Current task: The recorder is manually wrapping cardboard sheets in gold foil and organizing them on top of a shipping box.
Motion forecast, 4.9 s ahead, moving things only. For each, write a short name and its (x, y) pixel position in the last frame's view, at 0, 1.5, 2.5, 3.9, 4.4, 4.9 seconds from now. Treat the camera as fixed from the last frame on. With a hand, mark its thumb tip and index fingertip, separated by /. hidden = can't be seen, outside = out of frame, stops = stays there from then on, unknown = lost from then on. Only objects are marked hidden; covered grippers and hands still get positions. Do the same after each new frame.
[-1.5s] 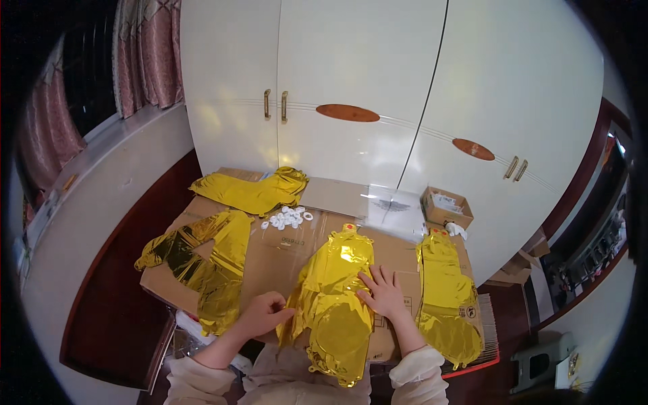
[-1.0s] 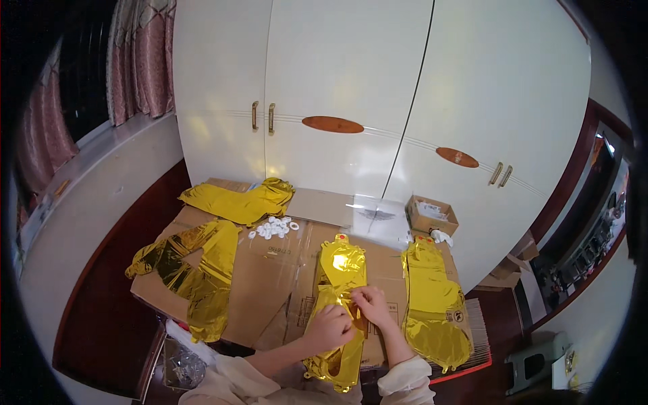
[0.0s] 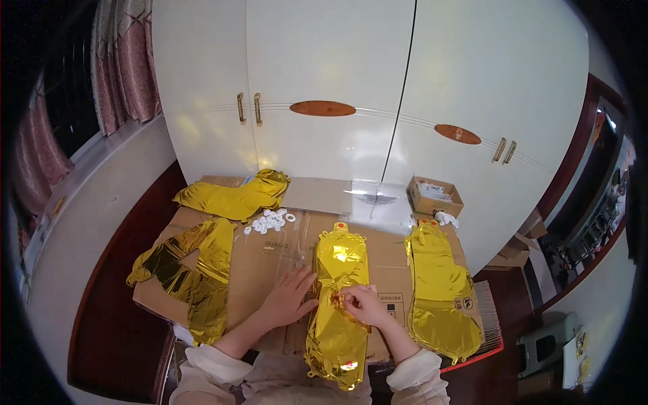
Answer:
left hand: (315, 304)/(313, 273) (344, 329)/(327, 292) (318, 288)/(319, 259) (320, 294)/(321, 258) stops
right hand: (344, 303)/(341, 295) (338, 295)/(336, 278) (344, 297)/(337, 288) (344, 300)/(336, 294) (329, 319)/(318, 307) (321, 330)/(311, 321)

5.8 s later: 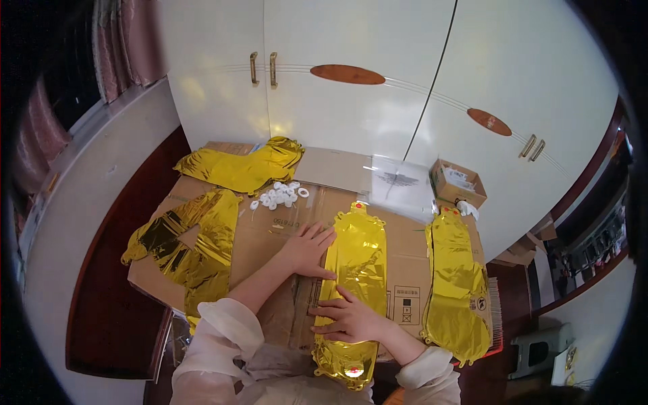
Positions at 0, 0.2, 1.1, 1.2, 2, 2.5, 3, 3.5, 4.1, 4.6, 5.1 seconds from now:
left hand: (332, 277)/(331, 233) (333, 270)/(331, 226) (326, 297)/(332, 255) (324, 302)/(332, 254) (323, 302)/(331, 246) (324, 282)/(329, 229) (326, 283)/(332, 241) (320, 289)/(329, 235) (323, 287)/(330, 234) unknown
right hand: (327, 339)/(313, 331) (327, 339)/(314, 332) (341, 305)/(339, 288) (341, 307)/(339, 290) (341, 308)/(338, 294) (340, 308)/(338, 295) (339, 306)/(340, 295) (341, 308)/(340, 295) (334, 315)/(322, 303) (332, 332)/(318, 326) (333, 331)/(318, 324)

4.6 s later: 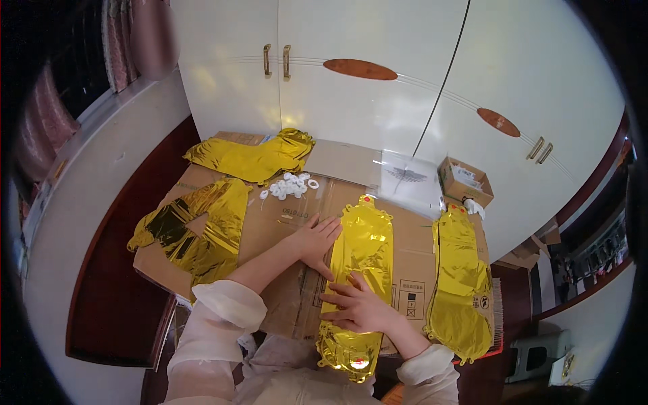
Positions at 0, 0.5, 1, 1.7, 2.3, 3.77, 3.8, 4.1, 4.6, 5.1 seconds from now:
long gold foil balloon with red-dotted tabs: (358, 283) (359, 284) (362, 273) (364, 265) (363, 267) (356, 302) stops
grey cardboard sheet with hang slot: (344, 160) (344, 160) (344, 160) (350, 159) (349, 158) (364, 259) stops
right hand: (336, 323)/(323, 317) (337, 323)/(323, 315) (376, 264)/(371, 258) (371, 267)/(367, 257) (366, 271)/(365, 259) (392, 263)/(402, 246) (391, 264)/(401, 246) (393, 266)/(403, 249) (393, 269)/(398, 255) (372, 282)/(377, 262)

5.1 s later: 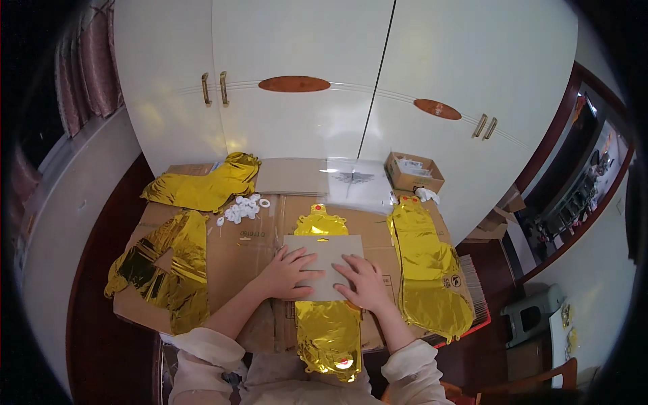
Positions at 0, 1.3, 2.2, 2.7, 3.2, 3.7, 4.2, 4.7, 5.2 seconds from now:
long gold foil balloon with red-dotted tabs: (327, 307) (327, 307) (327, 260) stops
left hand: (310, 292)/(321, 274) (314, 294)/(330, 282) (309, 280)/(322, 268) (291, 273)/(291, 270) (339, 328)/(351, 304) (338, 329)/(349, 298) (337, 329)/(344, 293) (339, 329)/(335, 284) unknown
right hand: (339, 285)/(338, 265) (370, 350)/(345, 328) (338, 253)/(347, 251) (332, 253)/(341, 247) (332, 252)/(339, 246) (334, 249)/(342, 228) (332, 259)/(344, 224) (344, 294)/(350, 241) (341, 262)/(349, 227)

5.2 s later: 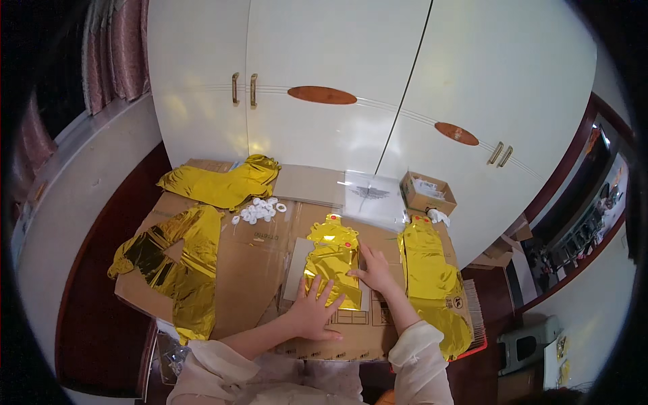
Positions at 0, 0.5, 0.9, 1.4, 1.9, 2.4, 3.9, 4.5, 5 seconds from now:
long gold foil balloon with red-dotted tabs: (332, 266) (331, 266) (331, 272) (327, 306) stops
grey cardboard sheet with hang slot: (328, 274) (326, 274) (326, 281) (320, 317) stops
right hand: (349, 273)/(361, 240) (349, 252)/(359, 240) (349, 257)/(359, 247) (345, 289)/(359, 280) (348, 295)/(363, 288) (340, 361)/(353, 325) unknown

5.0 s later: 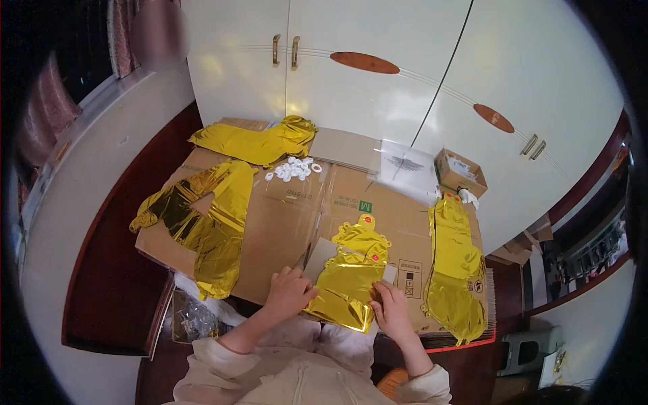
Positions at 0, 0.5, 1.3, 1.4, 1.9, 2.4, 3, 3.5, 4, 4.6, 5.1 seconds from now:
grey cardboard sheet with hang slot: (342, 285) (342, 284) (341, 284) (341, 284) (342, 284) (344, 283) (345, 283) (344, 284) (409, 248) (425, 262) (425, 262)
left hand: (316, 294)/(308, 292) (313, 295)/(303, 294) (307, 295)/(301, 296) (309, 299)/(302, 297) (340, 352)/(352, 315) (340, 353)/(352, 314) (333, 334)/(319, 289) (347, 341)/(356, 303) stops
right hand: (372, 303)/(377, 284) (373, 303)/(377, 284) (364, 307)/(374, 283) (364, 306)/(373, 282) (365, 307)/(374, 283) (359, 322)/(374, 282) (364, 307)/(375, 278) (388, 275)/(401, 258) (445, 250)/(445, 247) (376, 326)/(375, 316) (359, 337)/(361, 324)

